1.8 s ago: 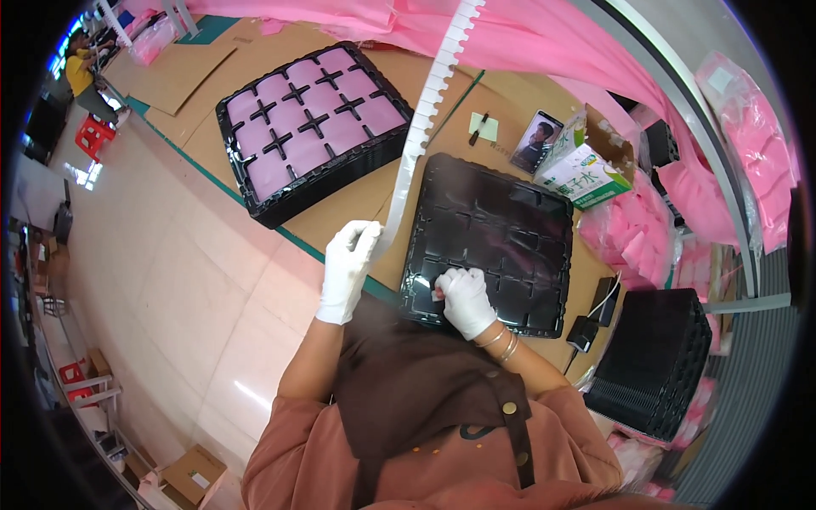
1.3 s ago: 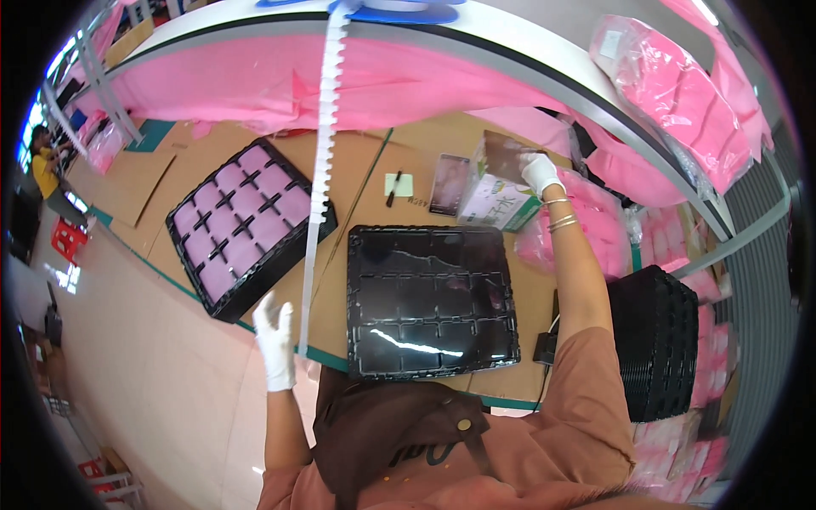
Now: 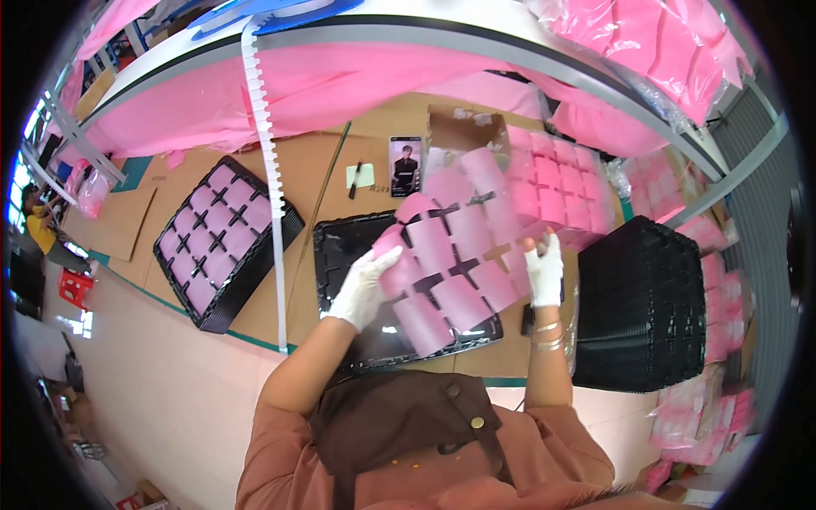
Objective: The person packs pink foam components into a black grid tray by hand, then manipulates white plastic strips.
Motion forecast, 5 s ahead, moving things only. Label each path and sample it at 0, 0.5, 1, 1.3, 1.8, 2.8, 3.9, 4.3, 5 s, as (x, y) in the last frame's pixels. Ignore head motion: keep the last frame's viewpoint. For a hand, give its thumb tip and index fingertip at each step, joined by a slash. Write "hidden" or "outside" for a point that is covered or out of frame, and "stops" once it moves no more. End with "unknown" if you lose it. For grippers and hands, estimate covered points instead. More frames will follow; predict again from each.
black plastic grid tray: (370, 300) (370, 300) (370, 300) (370, 300) (370, 300) (370, 300) (385, 286) (197, 263) (213, 236)
pink foam sheet: (453, 251) (405, 287) (405, 286) (404, 286) (404, 282) (400, 284) (390, 284) (197, 263) (214, 233)
left hand: (400, 252)/(406, 245) (354, 292)/(341, 265) (355, 279)/(335, 258) (355, 279)/(336, 260) (313, 272)/(289, 251) (367, 315)/(362, 293) (327, 356)/(307, 338) (184, 359)/(170, 347) (196, 291)/(181, 291)
right hand: (523, 244)/(538, 234) (472, 286)/(476, 276) (480, 285)/(486, 271) (474, 287)/(481, 274) (500, 261)/(504, 254) (455, 279)/(455, 272) (520, 286)/(505, 292) (321, 288)/(325, 256) (319, 284)/(320, 286)

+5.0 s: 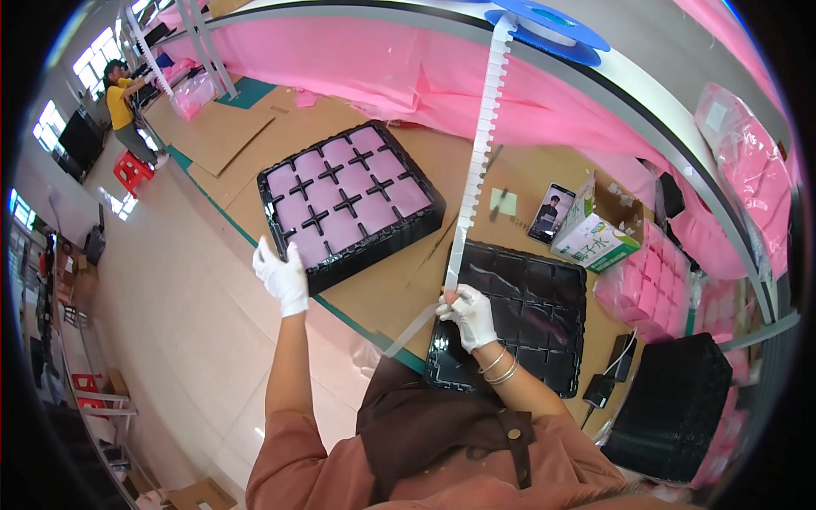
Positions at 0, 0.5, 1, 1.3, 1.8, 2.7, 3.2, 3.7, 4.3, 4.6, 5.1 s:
white notched plastic strip: (474, 178) (468, 176) (444, 145) (441, 151) (469, 170) (427, 177) (441, 180) (465, 182) (455, 187) (485, 173) (473, 169)
blue plastic reel: (551, 29) (551, 29) (551, 29) (559, 29) (573, 48) stops
small white adhesive tab: hidden hidden hidden hidden hidden hidden hidden (460, 316) (456, 355) stops
small white adhesive tab: hidden hidden hidden hidden hidden hidden hidden hidden hidden (473, 318) (529, 300)
left hand: (297, 244)/(277, 236) (459, 227)/(460, 233) (359, 281)/(363, 282) (346, 315)/(346, 317) (407, 300)/(417, 304) (397, 288)/(405, 284) (411, 290)/(418, 288) (446, 298)/(451, 299) (436, 304)/(440, 306) (460, 295)/(464, 298) (463, 290)/(464, 292)
right hand: (446, 292)/(442, 293) (508, 253)/(513, 225) (641, 58)/(640, 36) (581, 52)/(570, 33) (499, 270)/(496, 254) (467, 283)/(470, 281) (453, 286)/(458, 280) (464, 324)/(467, 322) (457, 321)/(463, 310) (471, 324)/(474, 321) (565, 282)/(569, 279)

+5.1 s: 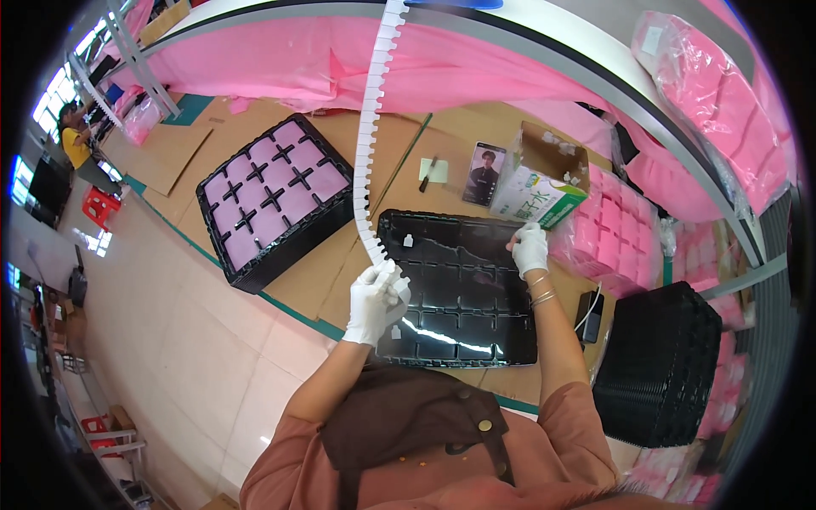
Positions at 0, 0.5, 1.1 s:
white notched plastic strip: (367, 140) (379, 144) (346, 153)
small white adhesive tab: (461, 266) (512, 245) (512, 245)
left hand: (390, 265)/(393, 267) (414, 273)/(415, 274) (372, 265)/(376, 266)
right hand: (514, 243)/(518, 239) (421, 290)/(422, 286) (511, 332)/(516, 326)

